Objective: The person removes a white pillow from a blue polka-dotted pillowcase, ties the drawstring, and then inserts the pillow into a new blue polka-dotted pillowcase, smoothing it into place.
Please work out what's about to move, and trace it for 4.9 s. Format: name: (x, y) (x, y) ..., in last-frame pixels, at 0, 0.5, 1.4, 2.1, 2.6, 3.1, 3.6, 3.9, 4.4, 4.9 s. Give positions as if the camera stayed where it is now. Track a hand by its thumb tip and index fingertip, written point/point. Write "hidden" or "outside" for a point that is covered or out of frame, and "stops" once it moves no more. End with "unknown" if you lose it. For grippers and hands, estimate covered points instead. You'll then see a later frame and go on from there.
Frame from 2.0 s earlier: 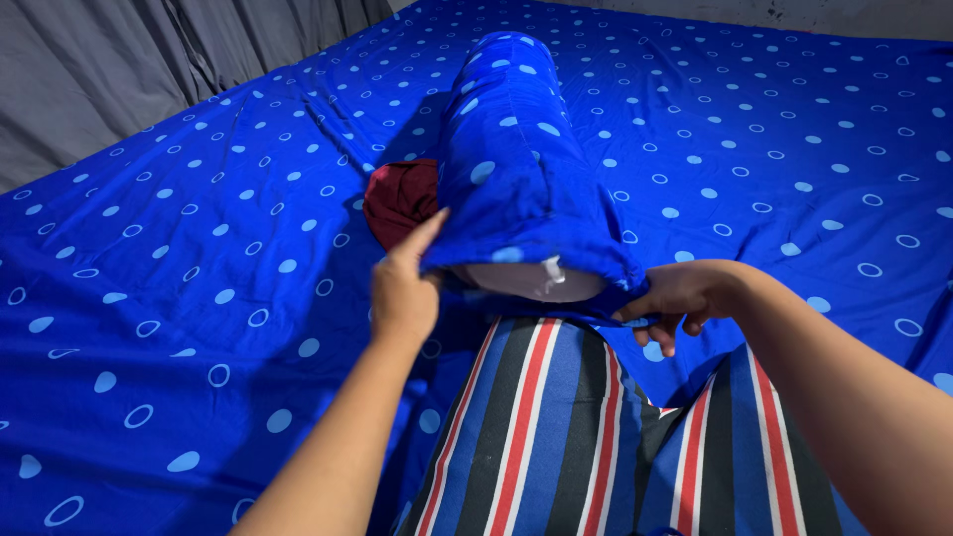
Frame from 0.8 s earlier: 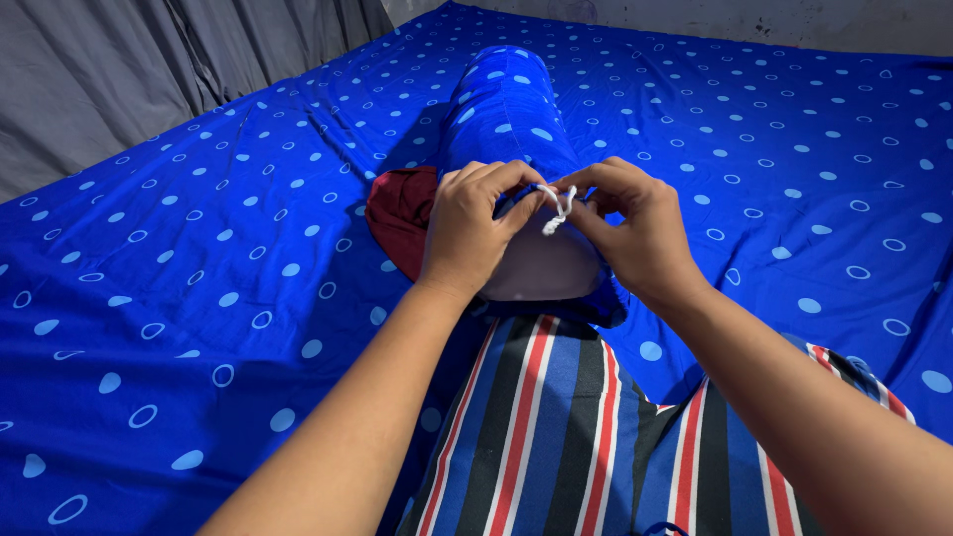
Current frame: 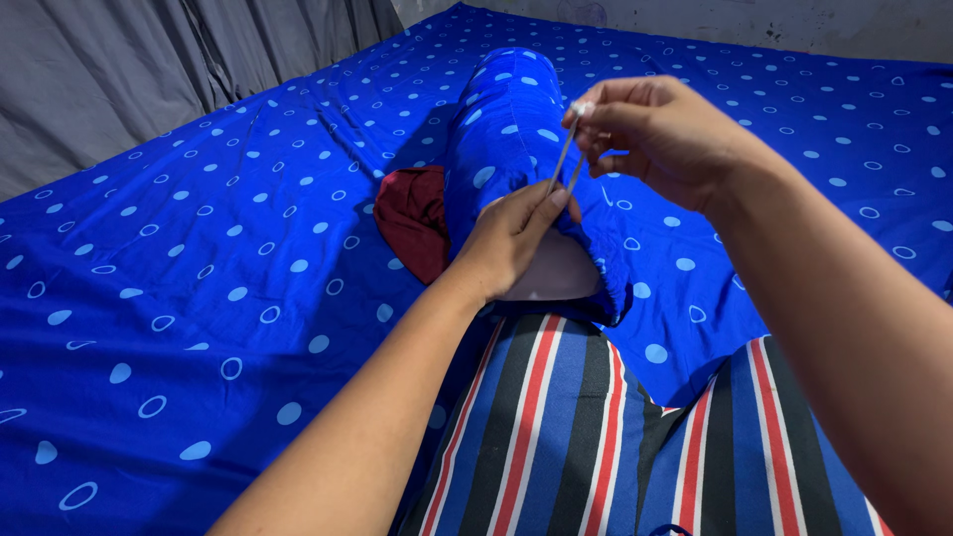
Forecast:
bolster pillow in blue polka-dot pillowcase: (521, 161) (523, 147) (527, 89) (503, 82) (522, 101) (522, 129) (512, 134) (521, 135) (524, 140) (523, 145)
left hand: (563, 196)/(571, 216) (567, 214)/(568, 236) (561, 10)/(558, 40) (535, 140)/(537, 132) (555, 123)/(566, 131) (555, 115)/(564, 108) (542, 151)/(547, 130) (525, 104)/(545, 104) (503, 106)/(518, 121) (391, 148)/(411, 157)
right hand: (583, 113)/(574, 124) (572, 51)/(560, 65) outside outside outside (577, 145)/(572, 139) (554, 212)/(568, 181) (538, 185)/(551, 179) (577, 163)/(574, 175) (671, 113)/(670, 149)

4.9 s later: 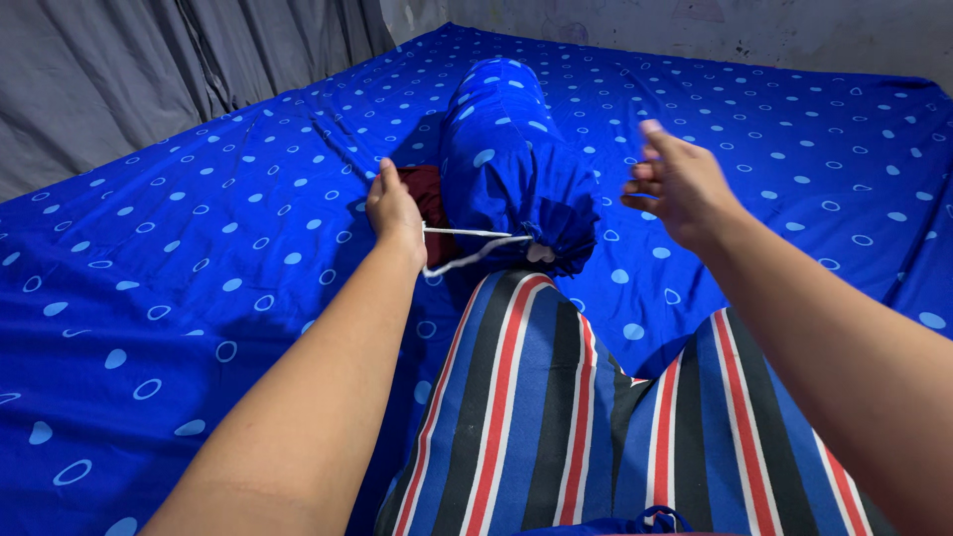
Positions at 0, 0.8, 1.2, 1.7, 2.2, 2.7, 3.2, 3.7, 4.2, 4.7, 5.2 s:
left hand: (383, 161)/(403, 169) (419, 108)/(427, 138) (388, 174)/(411, 164) (503, 170)/(492, 160) (549, 167)/(559, 168) (555, 170)/(563, 169) (546, 195)/(522, 177) (530, 187)/(526, 182) (480, 207)/(474, 198) (477, 240)/(483, 232) (494, 191)/(497, 195)
right hand: (648, 125)/(650, 158) (622, 212)/(630, 220) (675, 153)/(662, 169) (577, 182)/(562, 156) (552, 175)/(557, 174) (557, 180)/(563, 166) (549, 209)/(546, 195) (565, 199)/(556, 181) (651, 165)/(660, 183) (655, 183)/(675, 200) (656, 185)/(656, 202)

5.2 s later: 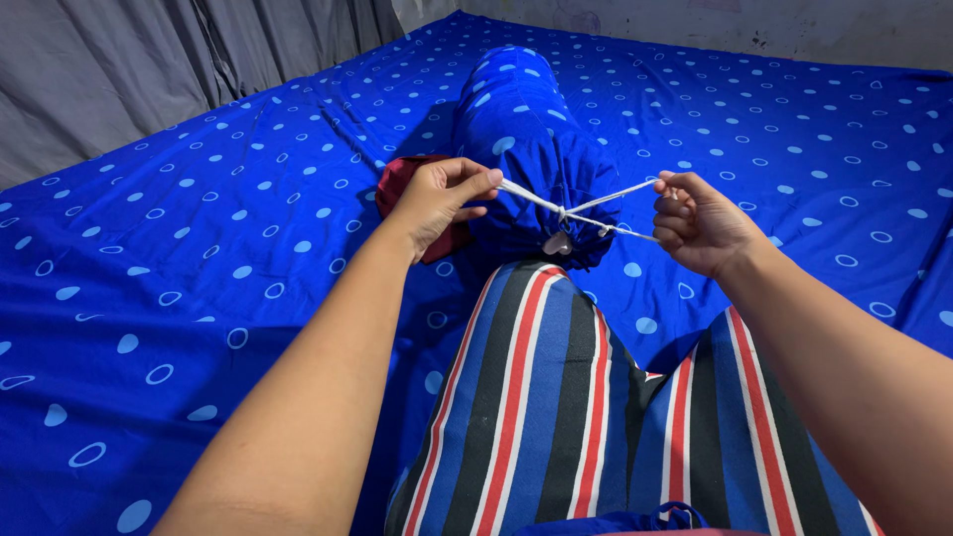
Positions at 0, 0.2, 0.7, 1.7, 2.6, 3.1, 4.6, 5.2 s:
bolster pillow in blue polka-dot pillowcase: (526, 146) (524, 141) (526, 143) (518, 142) (519, 143) (516, 143) (531, 154) (608, 160)
left hand: (496, 177)/(499, 181) (503, 172)/(517, 172) (499, 175)/(505, 187) (457, 180)/(466, 196) (565, 161)/(563, 145) (563, 161)/(568, 155) (461, 204)/(461, 222) (624, 190)/(589, 211)
right hand: (661, 172)/(660, 190) (661, 174)/(655, 195) (660, 189)/(660, 206) (672, 171)/(676, 193) (580, 158)/(586, 163) (577, 168)/(578, 169) (643, 223)/(643, 240) (703, 177)/(736, 172)

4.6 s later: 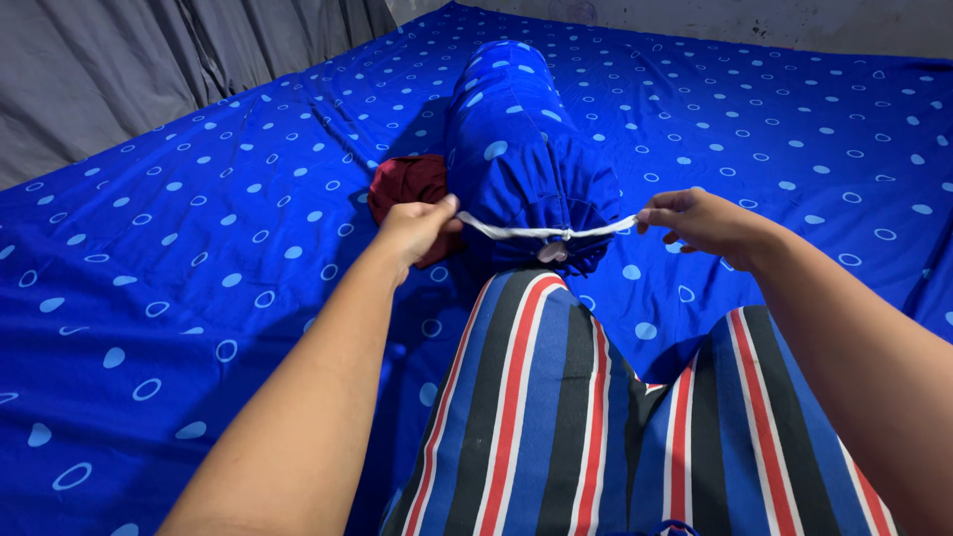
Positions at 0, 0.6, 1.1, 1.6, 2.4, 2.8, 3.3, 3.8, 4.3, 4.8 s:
bolster pillow in blue polka-dot pillowcase: (524, 146) (604, 151) (610, 159) (591, 216) (724, 14) outside outside outside (535, 91) (504, 175)
left hand: (453, 198)/(454, 216) (620, 182)/(585, 203) (529, 133)/(500, 180) (563, 197)/(538, 208) (648, 93)/(630, 53) outside outside outside (450, 36)/(358, 5) (261, 161)/(322, 162)
right hand: (640, 215)/(640, 232) (701, 167)/(735, 160) (751, 220)/(748, 184) (741, 288)/(718, 250) outside outside (717, 88)/(709, 42) outside outside (381, 158)/(355, 146)

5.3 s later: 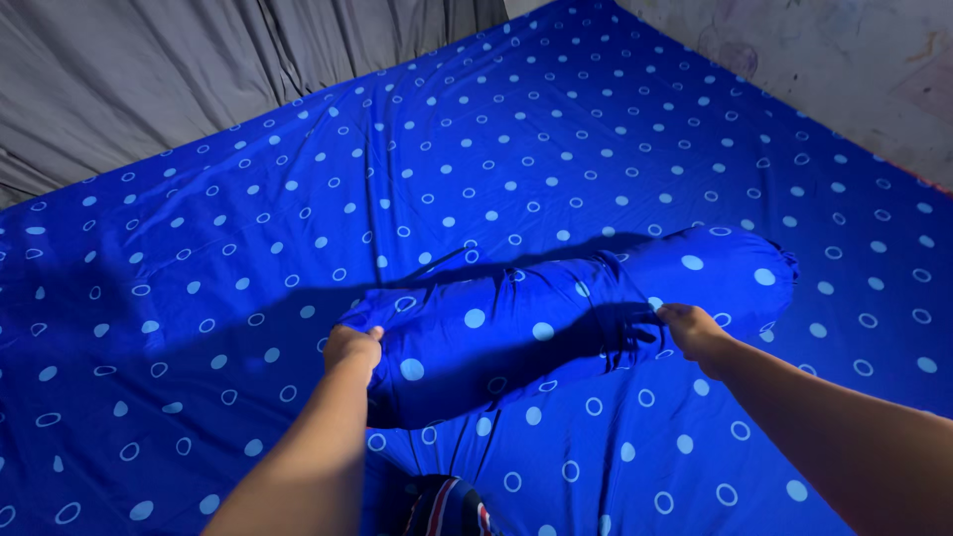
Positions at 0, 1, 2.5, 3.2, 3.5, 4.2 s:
bolster pillow in blue polka-dot pillowcase: (566, 320) (566, 325) (537, 347) (536, 348) (535, 348) (532, 375)
left hand: (382, 328)/(348, 330) (316, 313)/(309, 319) (563, 324)/(557, 312) (524, 312)/(523, 299) (501, 308)/(500, 300) (449, 316)/(440, 315)
right hand: (662, 310)/(660, 310) (663, 310)/(666, 322) (710, 347)/(717, 341) (649, 342)/(649, 334) (723, 348)/(731, 338) (752, 394)/(761, 407)

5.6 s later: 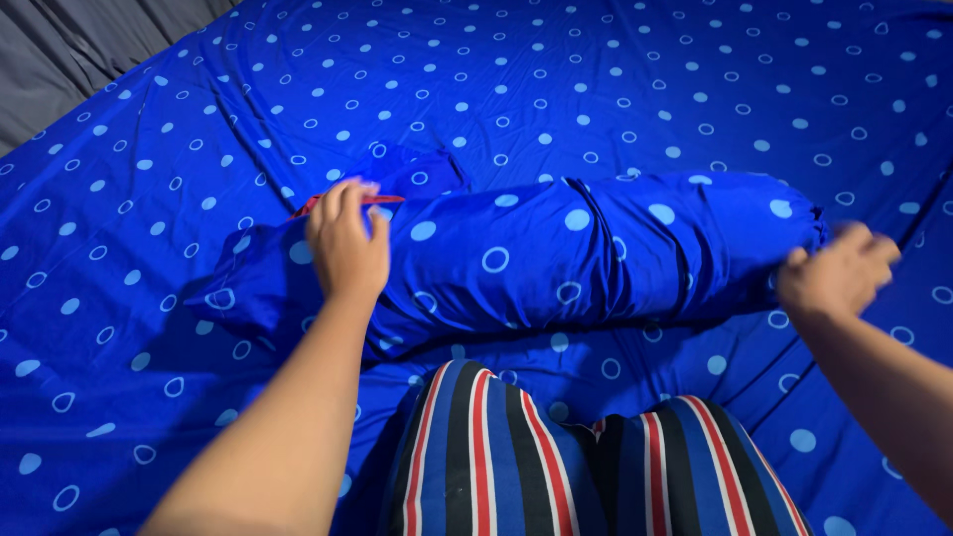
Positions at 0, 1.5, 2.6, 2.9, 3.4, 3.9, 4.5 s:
bolster pillow in blue polka-dot pillowcase: (529, 256) (525, 354) (542, 308) (537, 322) (533, 339) (529, 334) (519, 361)
left hand: (376, 212)/(369, 196) (367, 291)/(362, 303) (331, 285)/(319, 294) (310, 258)/(286, 246) (298, 284)/(287, 287) (353, 239)/(347, 220) (513, 289)/(494, 287)
right hand: (796, 253)/(840, 234) (709, 266)/(717, 262) (701, 266)/(710, 283) (763, 242)/(811, 255) (782, 269)/(788, 287) (754, 256)/(774, 255) (658, 296)/(671, 292)

